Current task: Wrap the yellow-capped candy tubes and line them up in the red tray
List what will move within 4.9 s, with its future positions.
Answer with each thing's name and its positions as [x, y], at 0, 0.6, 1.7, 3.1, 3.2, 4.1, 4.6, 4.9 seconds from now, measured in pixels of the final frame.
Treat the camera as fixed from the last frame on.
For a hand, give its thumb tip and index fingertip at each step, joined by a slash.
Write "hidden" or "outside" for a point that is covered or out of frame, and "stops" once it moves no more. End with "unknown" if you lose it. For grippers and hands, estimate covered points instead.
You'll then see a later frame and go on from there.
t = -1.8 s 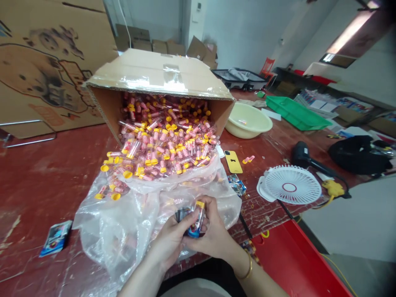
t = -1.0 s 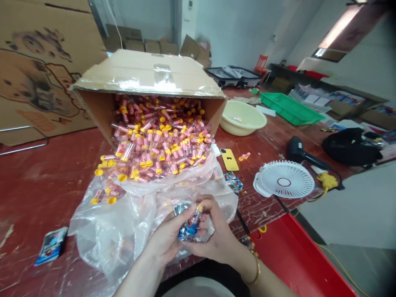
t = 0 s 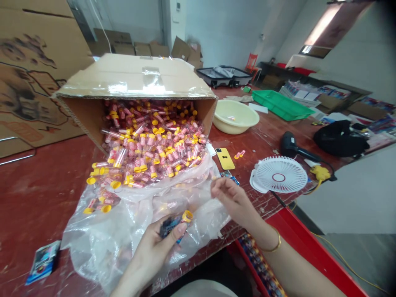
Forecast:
stack of blue and black wrapper sleeves: [169, 227] [165, 226] [143, 220] [155, 227] [153, 227] [160, 227] [160, 224] [162, 220]
yellow-capped candy tube: [182, 223] [184, 215] [165, 215] [175, 218] [176, 217] [184, 217] [176, 210] [171, 207]
left hand: [189, 224]/[188, 225] [184, 228]/[177, 220] [154, 212]/[153, 230] [169, 223]/[165, 231] [167, 225]/[165, 232] [175, 223]/[178, 230] [172, 214]/[176, 228] [168, 209]/[177, 205]
right hand: [212, 192]/[213, 194] [199, 207]/[196, 215] [205, 205]/[202, 203] [185, 217]/[190, 219] [186, 216]/[192, 218] [195, 216]/[203, 204] [210, 194]/[219, 191] [176, 241]/[184, 223]

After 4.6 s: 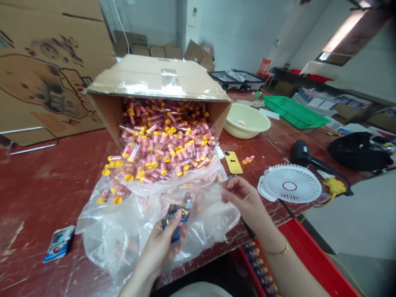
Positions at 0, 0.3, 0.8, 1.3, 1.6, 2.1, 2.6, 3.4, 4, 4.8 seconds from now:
stack of blue and black wrapper sleeves: [171, 219] [173, 216] [167, 217] [173, 231] [175, 233] [184, 234] [186, 235] [194, 223] [205, 228] [216, 236]
yellow-capped candy tube: [186, 208] [182, 204] [183, 214] [186, 214] [188, 215] [197, 220] [201, 217] [219, 223] [243, 227] hidden
left hand: [183, 211]/[185, 225] [180, 206]/[187, 203] [185, 211]/[181, 206] [187, 214]/[190, 216] [189, 216]/[192, 211] [197, 219]/[201, 218] [201, 239]/[202, 221] [209, 224]/[205, 212] [221, 229]/[217, 223] [232, 243]/[225, 234]
right hand: [222, 195]/[230, 193] [186, 238]/[194, 220] [188, 235]/[191, 226] [188, 234]/[195, 225] [189, 232]/[201, 219] [195, 247]/[202, 196] [198, 242]/[209, 192] [211, 242]/[232, 206] [251, 226]/[253, 203] [279, 256]/[289, 257]

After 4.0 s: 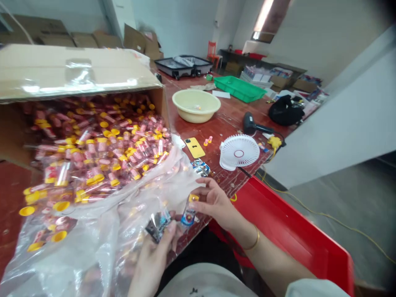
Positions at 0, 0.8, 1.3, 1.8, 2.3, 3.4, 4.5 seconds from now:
stack of blue and black wrapper sleeves: [158, 225] [174, 227] [127, 232] [103, 241] [113, 238] [113, 232] [153, 221]
yellow-capped candy tube: hidden hidden hidden [125, 175] [119, 215] [140, 217] hidden
left hand: [173, 219]/[174, 214] [190, 227]/[186, 220] [141, 221]/[145, 220] [125, 233]/[123, 231] [138, 232]/[135, 239] [132, 220]/[140, 209] [164, 214]/[165, 207]
right hand: [194, 206]/[200, 183] [243, 214]/[250, 211] [142, 173]/[139, 169] [126, 178]/[123, 172] [115, 206]/[121, 198] [141, 242]/[138, 208] [238, 220]/[240, 219]

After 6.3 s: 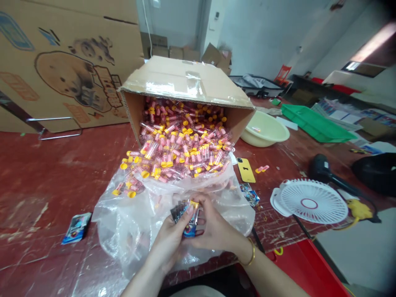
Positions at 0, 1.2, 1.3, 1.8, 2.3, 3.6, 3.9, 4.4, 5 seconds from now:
stack of blue and black wrapper sleeves: [180, 214] [205, 226] [207, 227] [198, 223] [181, 224] [183, 225] [188, 220] [189, 220] [203, 234]
yellow-capped candy tube: [192, 217] [309, 290] [292, 295] hidden hidden hidden hidden hidden hidden
yellow-capped candy tube: hidden hidden hidden hidden hidden [196, 210] [204, 219] [207, 220] [258, 227]
left hand: [194, 207]/[197, 205] [220, 229]/[214, 218] [221, 228]/[215, 222] [211, 221]/[210, 216] [197, 220]/[197, 225] [197, 211]/[199, 213] [203, 211]/[208, 214] [207, 219]/[207, 214] [217, 228]/[217, 220]
right hand: [188, 251]/[191, 205] [314, 283]/[319, 291] [299, 289]/outside [284, 257]/[284, 244] [199, 158]/[202, 151] [199, 214]/[201, 203] [194, 242]/[203, 208] [197, 239]/[208, 210] [269, 226]/[270, 224]

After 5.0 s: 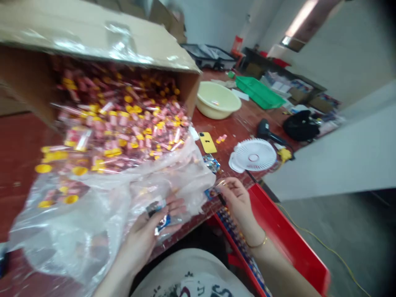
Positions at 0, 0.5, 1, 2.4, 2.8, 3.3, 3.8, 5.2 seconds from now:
stack of blue and black wrapper sleeves: [159, 216] [174, 212] [144, 210] [142, 210] [142, 209] [145, 209] [149, 211] [194, 246]
yellow-capped candy tube: [214, 191] [243, 237] hidden hidden hidden hidden hidden hidden
yellow-capped candy tube: hidden hidden hidden [150, 187] [154, 192] [163, 199] [166, 200] [246, 242]
left hand: [171, 205]/[175, 198] [187, 208]/[185, 204] [158, 202]/[160, 202] [162, 210]/[157, 209] [154, 193]/[159, 189] [163, 199]/[169, 193] [165, 198]/[169, 194] [205, 247]/[202, 244]
right hand: [222, 188]/[224, 185] [247, 230]/[247, 234] [174, 165]/[170, 160] [151, 187]/[154, 174] [160, 181]/[163, 181] [160, 223]/[160, 191] [160, 222]/[165, 193] [251, 235]/[250, 237]

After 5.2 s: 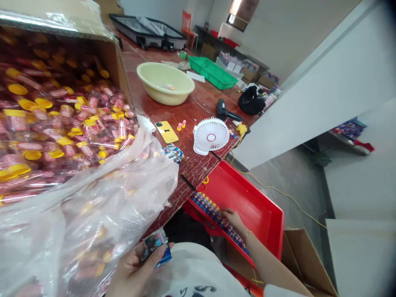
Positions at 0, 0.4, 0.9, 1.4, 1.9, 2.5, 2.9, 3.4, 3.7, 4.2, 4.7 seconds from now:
stack of blue and black wrapper sleeves: [155, 247] [93, 248] outside [21, 264] [22, 260] [37, 254] [34, 241] [52, 239] [54, 235] [65, 234] [147, 222]
yellow-capped candy tube: hidden hidden hidden [2, 204] [17, 216] [32, 224] [69, 230] [90, 219] [93, 218] [91, 220] [229, 192]
left hand: [165, 244]/[166, 241] [106, 238]/[110, 235] [12, 262]/[37, 256] [44, 248]/[53, 241] [57, 243]/[57, 242] [63, 238]/[68, 239] [59, 218]/[78, 208] [77, 225]/[92, 213] [79, 223]/[94, 211] [87, 223]/[97, 213] [155, 217]/[160, 211]
right hand: [222, 208]/[223, 210] [179, 187]/[174, 181] outside [12, 206]/[18, 184] [32, 210]/[19, 198] [19, 224]/[48, 200] [71, 277]/[62, 219] [84, 251]/[89, 207] [89, 251]/[89, 205] [80, 253]/[89, 208] [230, 187]/[233, 189]

